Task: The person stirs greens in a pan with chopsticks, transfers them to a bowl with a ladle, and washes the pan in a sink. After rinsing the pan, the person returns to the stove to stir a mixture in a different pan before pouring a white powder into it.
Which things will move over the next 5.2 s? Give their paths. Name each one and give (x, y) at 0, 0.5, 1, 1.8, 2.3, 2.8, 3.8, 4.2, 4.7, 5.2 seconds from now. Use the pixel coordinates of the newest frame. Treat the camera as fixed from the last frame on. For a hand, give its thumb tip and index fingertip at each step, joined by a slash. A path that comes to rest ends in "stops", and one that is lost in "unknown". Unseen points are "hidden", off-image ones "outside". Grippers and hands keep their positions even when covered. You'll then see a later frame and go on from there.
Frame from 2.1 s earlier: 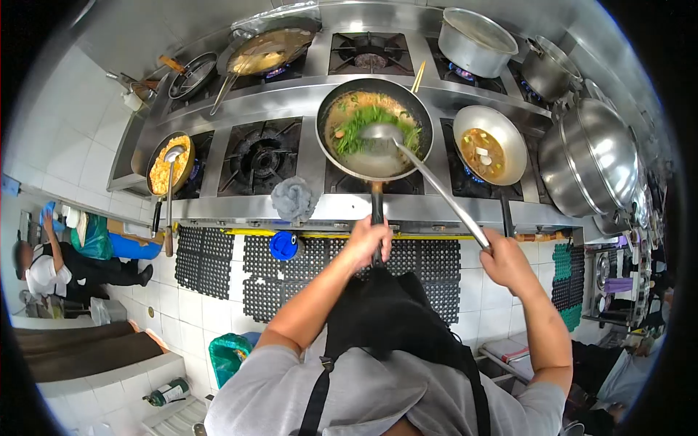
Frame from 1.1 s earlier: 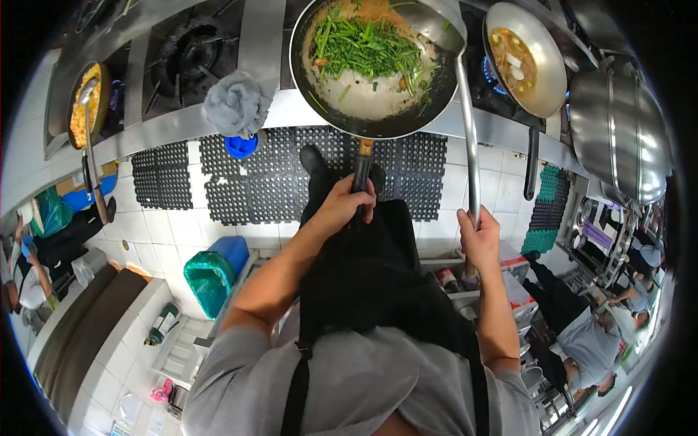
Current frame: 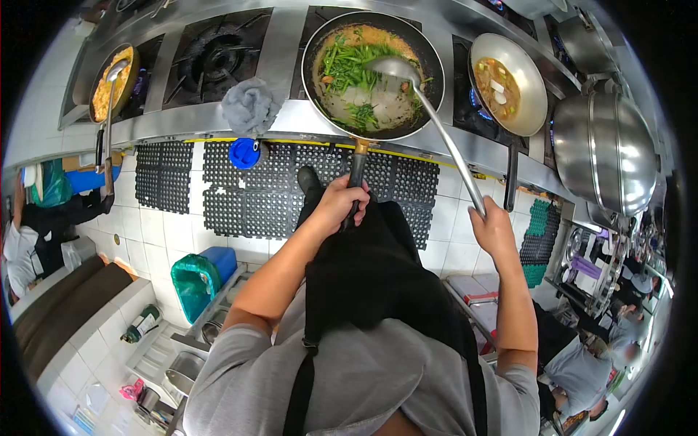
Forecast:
black frying pan with red underside: (373, 78) (373, 76) (373, 72) (408, 31) (399, 89) (325, 175) (334, 269) (358, 267) (374, 264) (345, 290)
long steel ladle with wooden grip: (442, 131) (443, 93) (468, 134) (474, 114) (477, 104) (452, 170) (433, 258) (452, 238) (435, 301) (432, 305)
stir-fried greens: (354, 65) (366, 64) (358, 88) (387, 30) (394, 87) (341, 190) (343, 295) (379, 281) (369, 298) (356, 308)
left hand: (367, 193)/(366, 187) (367, 192)/(364, 186) (373, 188)/(364, 182) (408, 166)/(398, 161) (392, 228)/(383, 222) (354, 293)/(345, 291) (388, 327)/(379, 328) (411, 318)/(405, 319) (404, 309)/(401, 310) (399, 329)/(392, 331)
right hand: (473, 212)/(482, 212) (476, 179)/(485, 178) (511, 237)/(520, 241) (512, 217)/(522, 216) (499, 205)/(509, 205) (504, 256)/(512, 248) (502, 284)/(503, 277) (497, 279)/(499, 269) (462, 307)/(462, 311) (479, 321)/(478, 319)

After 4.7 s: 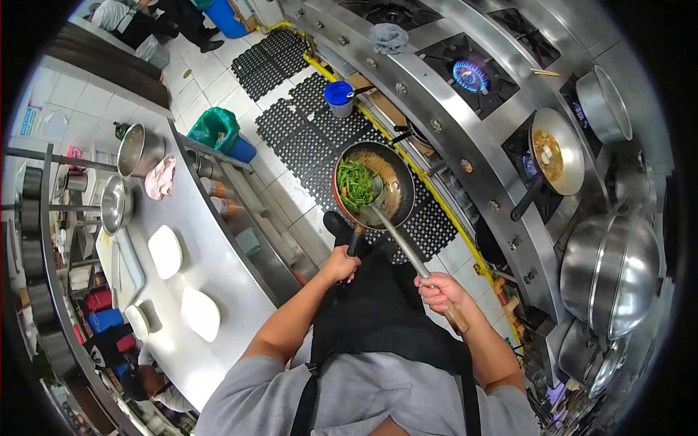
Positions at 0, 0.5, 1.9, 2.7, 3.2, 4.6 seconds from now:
black frying pan with red underside: (373, 187) (349, 149) (285, 134) (200, 156) (233, 276) (191, 334)
long steel ladle with wooden grip: (404, 245) (415, 202) (349, 168) (209, 107) (129, 177) (167, 215)
stir-fried greens: (356, 183) (362, 129) (297, 138) (151, 156) (116, 246) (162, 247)
left hand: (359, 258)/(355, 257) (348, 248)/(340, 244) (309, 218)/(302, 217) (287, 170)/(283, 178) (331, 209)/(332, 220) (270, 312)/(269, 320)
right hand: (424, 276)/(420, 281) (443, 276)/(444, 272) (406, 222)/(406, 215) (272, 46)/(265, 48) (151, 111)/(151, 115) (199, 169)/(192, 167)

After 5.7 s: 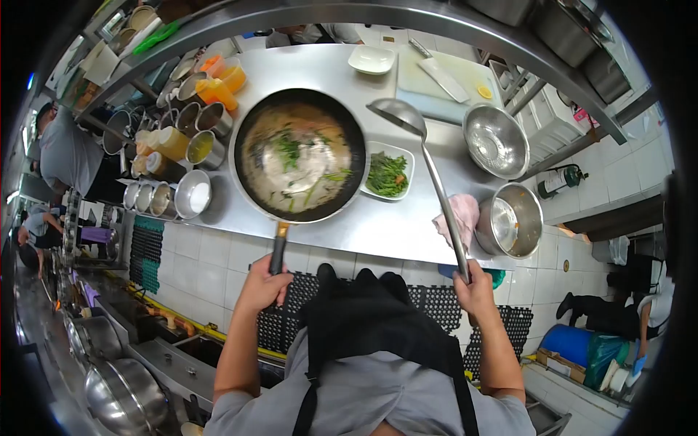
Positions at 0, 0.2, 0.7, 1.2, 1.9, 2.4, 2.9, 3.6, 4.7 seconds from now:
black frying pan with red underside: (299, 157) (343, 140) (355, 117) (362, 108) (374, 111) (388, 116) (387, 111) (387, 114) (366, 104)
long steel ladle with wooden grip: (437, 183) (410, 164) (428, 161) (397, 192) (434, 189) (438, 189) (446, 213) (424, 225) (447, 253)
left hand: (290, 274)/(283, 270) (297, 251)/(292, 248) (300, 225)/(294, 222) (318, 215)/(314, 212) (320, 208)/(314, 202) (328, 214)/(321, 204) (320, 202)/(312, 190) (310, 201)/(306, 190) (313, 219)/(310, 212)
right hand: (459, 272)/(464, 264) (444, 248)/(450, 239) (448, 249)/(456, 239) (441, 273)/(448, 262) (489, 248)/(492, 239) (486, 251)/(489, 244) (474, 289)/(479, 279) (448, 306)/(453, 298) (430, 341)/(434, 335)

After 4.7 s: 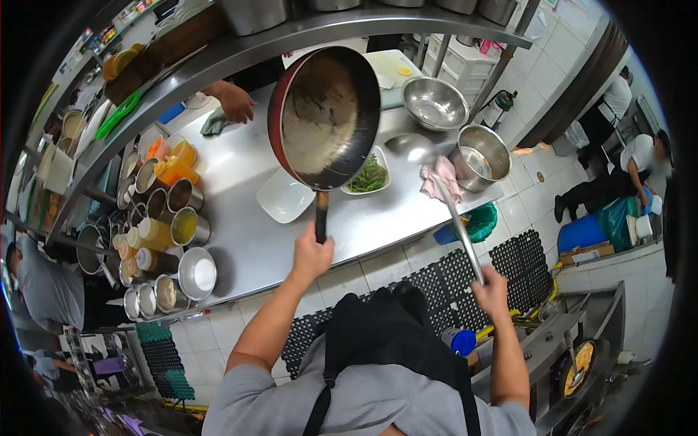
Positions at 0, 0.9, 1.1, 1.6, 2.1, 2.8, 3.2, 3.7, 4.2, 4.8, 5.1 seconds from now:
black frying pan with red underside: (324, 120) (610, 264) (618, 268) (628, 285) (631, 316) (590, 354) stops
long steel ladle with wooden grip: (449, 205) (601, 312) (610, 317) (622, 309) (615, 322) (614, 334) (608, 345) (612, 350) (618, 349) (618, 349) (614, 341)
left hand: (330, 234)/(323, 231) (567, 279)/(568, 275) (581, 271)/(583, 268) (605, 263)/(606, 262) (619, 292)/(620, 291) (589, 350)/(587, 344) (614, 376)/(606, 382) (604, 383)/(600, 385) (604, 378)/(602, 379) (594, 379)/(593, 381) (602, 382)/(600, 383)
right hand: (479, 280)/(479, 273) (574, 337)/(576, 337) (587, 329)/(589, 330) (613, 304)/(612, 306) (607, 315)/(605, 321) (614, 325)/(614, 324) (608, 339)/(609, 338) (613, 341)/(613, 338) (619, 342)/(619, 342) (622, 333)/(620, 333) (615, 332)/(615, 331)

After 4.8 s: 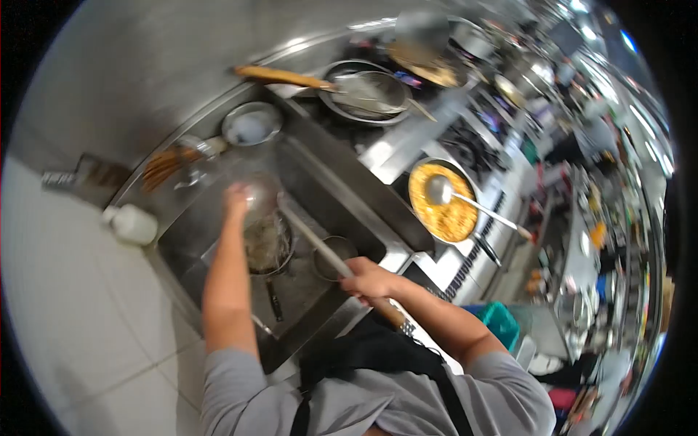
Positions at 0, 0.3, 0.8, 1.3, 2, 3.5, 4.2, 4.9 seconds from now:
long steel ladle with wooden grip: (316, 242) (310, 266) (308, 254) (305, 235) (298, 258) (276, 270) (244, 285) (252, 287)
blue-green sponge: (250, 128) (250, 128) (250, 128) (250, 128) (250, 128) (236, 206) (214, 202) (265, 191)
left hand: (249, 184)/(245, 183) (257, 169)/(256, 169) (261, 247)/(258, 247) (269, 180)/(265, 186) (229, 187)/(232, 190) (308, 318)/(303, 316) (297, 350)/(281, 342) (291, 339)/(284, 339)
right hand: (343, 283)/(344, 281) (321, 286)/(326, 289) (334, 281)/(334, 272) (361, 270)/(359, 260) (323, 294)/(322, 290) (243, 207)/(228, 195) (223, 202)/(204, 190) (253, 198)/(254, 195)

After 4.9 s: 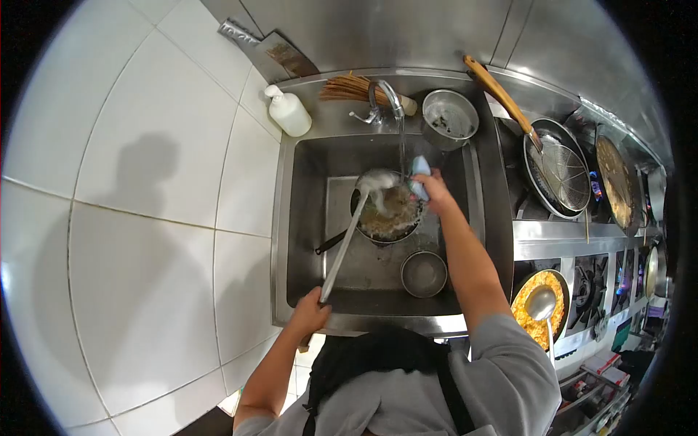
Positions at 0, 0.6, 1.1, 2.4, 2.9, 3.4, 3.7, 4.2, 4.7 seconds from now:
long steel ladle with wooden grip: (346, 242) (342, 208) (401, 183) (361, 223) (367, 215) (363, 242) (367, 234) (312, 243) (258, 266)
blue-green sponge: (420, 178) (384, 179) (445, 113) (439, 110) stops
chrome faucet lever: (363, 118) (363, 118) (363, 118) (363, 118) (363, 118) (363, 118) (363, 118) (361, 114) (410, 205)
left hand: (333, 305)/(329, 300) (323, 283)/(314, 275) (393, 167)/(401, 175) (318, 281)/(312, 276) (349, 288)/(341, 290) (329, 288)/(332, 307) (349, 295)/(346, 303) (314, 320)/(302, 325) (316, 340)/(310, 340)
right hand: (407, 175)/(409, 173) (389, 162)/(377, 169) (441, 123)/(449, 109) (399, 167)/(395, 163) (413, 130)/(406, 133) (397, 183)/(390, 165) (396, 157)/(400, 148) (357, 132)/(348, 117) (374, 321)/(374, 299)

